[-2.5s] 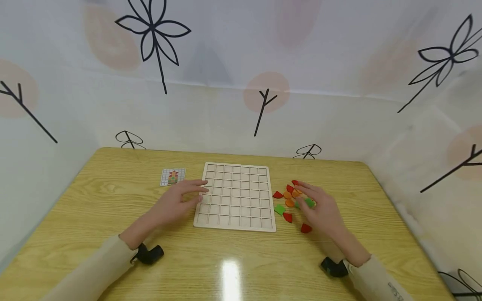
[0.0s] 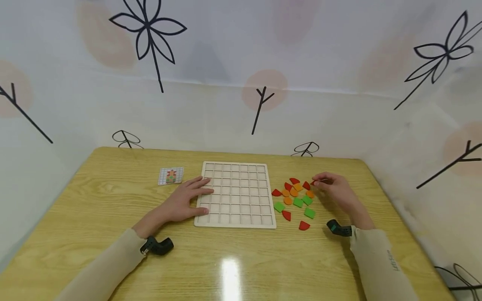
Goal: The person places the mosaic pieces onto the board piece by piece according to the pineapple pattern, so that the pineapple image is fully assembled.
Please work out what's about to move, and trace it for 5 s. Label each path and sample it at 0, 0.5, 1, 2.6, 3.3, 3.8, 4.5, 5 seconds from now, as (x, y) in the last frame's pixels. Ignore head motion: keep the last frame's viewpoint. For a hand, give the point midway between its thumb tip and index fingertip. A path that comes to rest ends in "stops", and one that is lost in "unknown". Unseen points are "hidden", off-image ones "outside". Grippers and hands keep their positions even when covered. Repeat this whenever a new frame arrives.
red triangle piece: (313, 182) (274, 178) (235, 174) stops
orange square piece: (298, 187) (298, 187) (298, 187) (298, 187) (298, 187) (298, 187) (300, 187) (274, 183)

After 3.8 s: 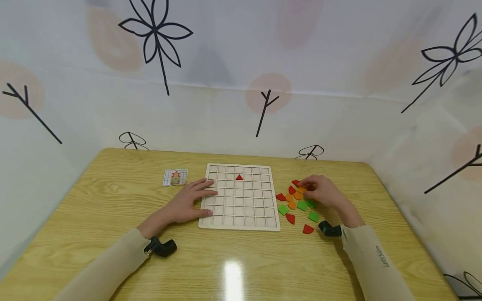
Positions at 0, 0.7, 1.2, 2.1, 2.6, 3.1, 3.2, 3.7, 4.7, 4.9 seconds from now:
orange square piece: (302, 190) (304, 190) (278, 185) (240, 184) stops
right hand: (312, 191) (314, 191) (288, 184) (251, 183) (250, 184) (275, 174) (284, 174) (323, 183) (323, 187) (322, 181)

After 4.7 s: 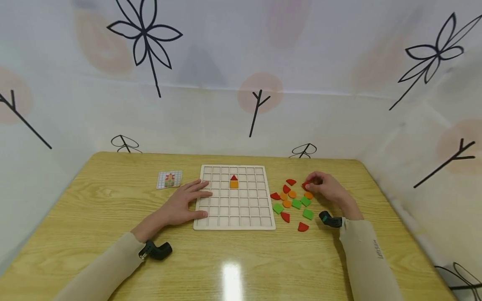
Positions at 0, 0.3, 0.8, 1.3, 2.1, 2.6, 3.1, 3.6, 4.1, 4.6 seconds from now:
red quarter-circle piece: (306, 186) (305, 180) (282, 175) (267, 178) (242, 184) stops
right hand: (316, 184) (315, 179) (291, 174) unknown

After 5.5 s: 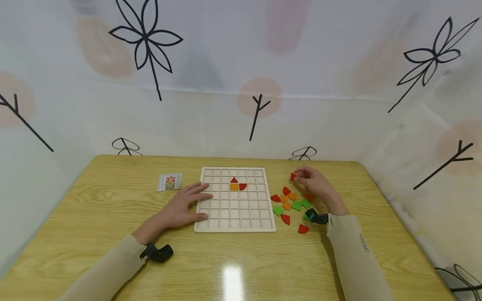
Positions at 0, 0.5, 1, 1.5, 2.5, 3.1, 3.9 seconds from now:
red quarter-circle piece: (294, 176) (281, 171) (256, 176) (232, 181) (225, 187) (226, 187) (226, 183)
right hand: (304, 177) (290, 172) (266, 175) (244, 181) (232, 186) stops

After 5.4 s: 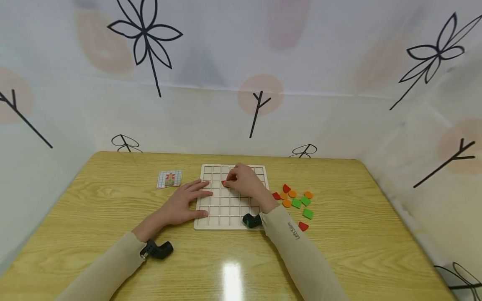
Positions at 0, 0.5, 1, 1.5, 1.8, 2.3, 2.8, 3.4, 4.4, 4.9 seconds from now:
orange circle piece: (291, 194) (291, 194) (291, 194) (291, 194) (291, 194) (293, 192) (294, 192) (293, 179) (234, 191) (234, 192)
right hand: (235, 185) (235, 185) (268, 174) (301, 183) (302, 190) (304, 192) (306, 192) (304, 179) (245, 191) (245, 193)

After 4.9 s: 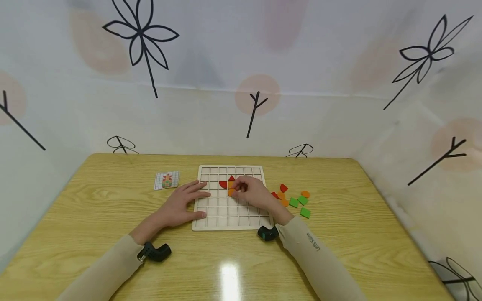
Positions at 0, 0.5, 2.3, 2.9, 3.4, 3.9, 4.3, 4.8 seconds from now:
red quarter-circle piece: (283, 188) (283, 188) (284, 186) (287, 177) (270, 180) (244, 190) (241, 192) (240, 193)

